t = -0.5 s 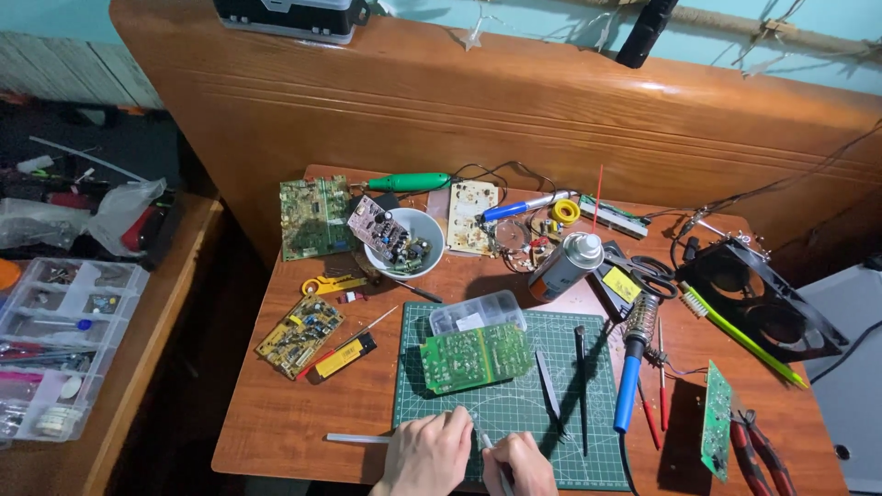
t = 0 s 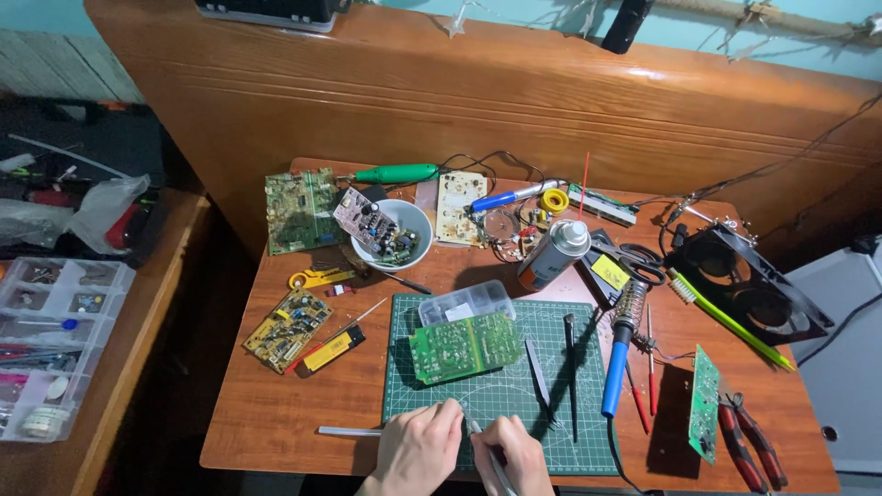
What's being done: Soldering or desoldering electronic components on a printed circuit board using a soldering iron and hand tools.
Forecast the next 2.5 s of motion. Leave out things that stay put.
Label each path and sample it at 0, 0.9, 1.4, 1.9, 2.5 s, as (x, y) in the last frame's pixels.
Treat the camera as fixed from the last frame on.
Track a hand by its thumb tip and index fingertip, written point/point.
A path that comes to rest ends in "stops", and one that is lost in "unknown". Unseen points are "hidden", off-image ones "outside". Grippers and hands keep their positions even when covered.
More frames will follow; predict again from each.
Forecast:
silver craft knife: (491, 459) (484, 457) (486, 452) (479, 441) (504, 443)
right hand: (477, 437)/(495, 456) (469, 428)/(482, 451) (474, 436)/(494, 459) (469, 424)/(484, 447) (491, 424)/(492, 435)

